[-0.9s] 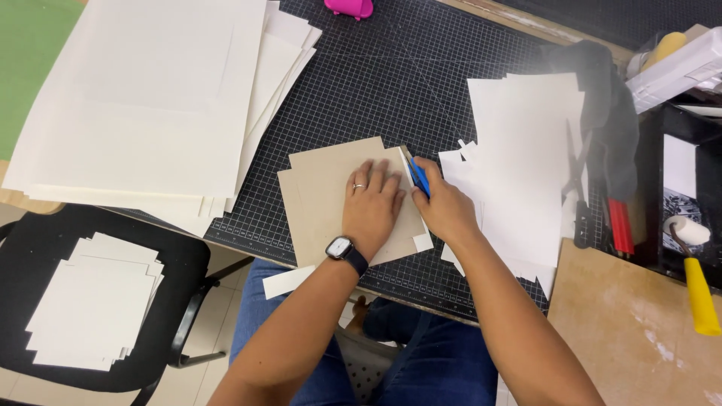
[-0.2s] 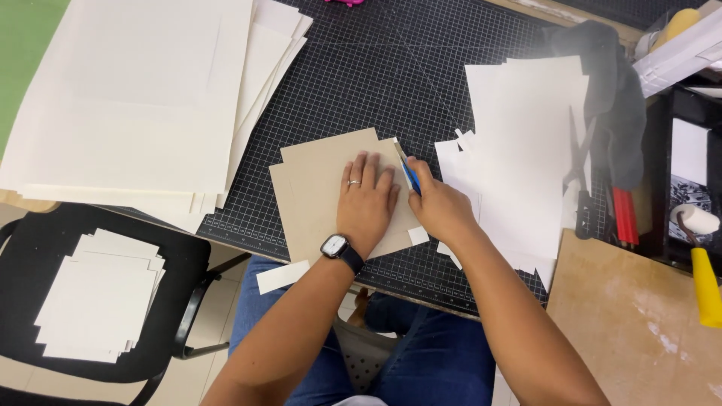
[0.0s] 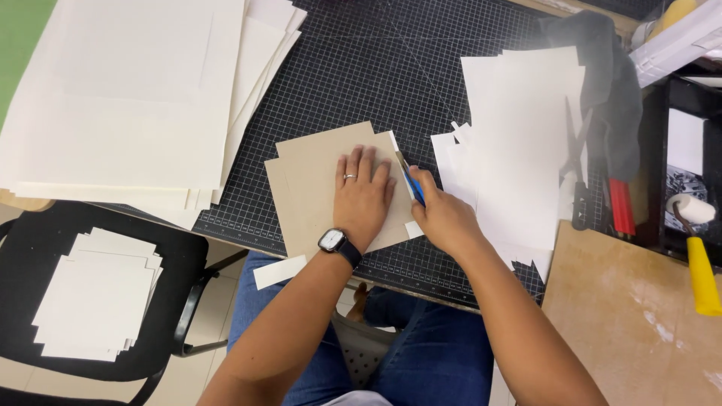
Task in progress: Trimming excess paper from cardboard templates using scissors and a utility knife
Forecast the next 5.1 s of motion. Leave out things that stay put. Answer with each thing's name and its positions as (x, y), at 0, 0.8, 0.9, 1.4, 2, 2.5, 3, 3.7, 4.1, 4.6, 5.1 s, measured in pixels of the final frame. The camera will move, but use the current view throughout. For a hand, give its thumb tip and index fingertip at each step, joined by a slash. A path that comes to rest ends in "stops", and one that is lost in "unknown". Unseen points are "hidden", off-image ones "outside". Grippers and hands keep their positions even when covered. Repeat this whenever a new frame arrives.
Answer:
brown cardboard template: (335, 189) (335, 189) (335, 189) (335, 189) (335, 189) (335, 189) (335, 189) (340, 200) (355, 192) (365, 169) (360, 168)
blue utility knife: (413, 185) (436, 253) (440, 261) (462, 245) (429, 272) (425, 268) (425, 265) (441, 209) (426, 236) (396, 264) (389, 273)
left hand: (393, 183)/(387, 165) (393, 183)/(385, 166) (392, 182)/(385, 166) (392, 182)/(387, 166) (392, 184)/(384, 162) (392, 186)/(384, 164) (392, 185)/(384, 165) (314, 202)/(296, 183) (316, 140)/(306, 128) (348, 199)/(353, 179) (346, 224)/(343, 202)
right hand: (417, 205)/(412, 177) (441, 279)/(435, 246) (442, 286)/(437, 251) (454, 266)/(458, 230) (423, 291)/(427, 253) (419, 287)/(422, 250) (432, 290)/(423, 256) (428, 232)/(444, 195) (412, 259)/(428, 222) (392, 284)/(395, 247) (387, 289)/(383, 253)

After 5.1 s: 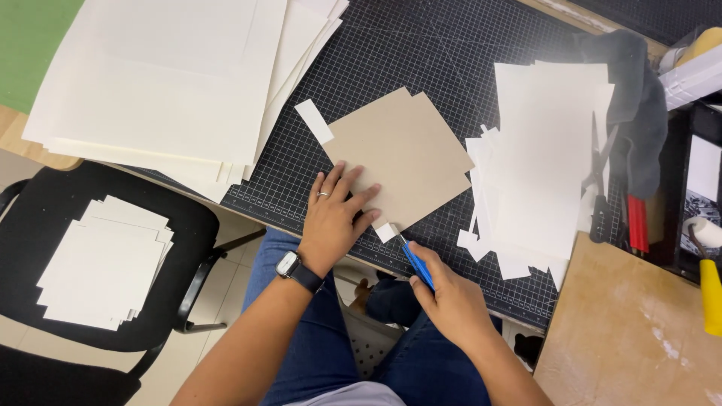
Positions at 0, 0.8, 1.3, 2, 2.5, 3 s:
brown cardboard template: (397, 159) (397, 159) (397, 159) (400, 164) (386, 169) (396, 168)
blue utility knife: (416, 263) (414, 249) (415, 263) (471, 251) (485, 184) (405, 270)
left hand: (378, 211)/(377, 189) (383, 221)/(377, 187) (383, 215)/(379, 188) (373, 124)/(368, 100) (356, 174)/(342, 169) (362, 212)/(363, 192)
right hand: (414, 279)/(412, 243) (421, 278)/(411, 243) (418, 286)/(415, 248) (465, 252)/(489, 228) (471, 183)/(499, 164) (400, 288)/(404, 253)

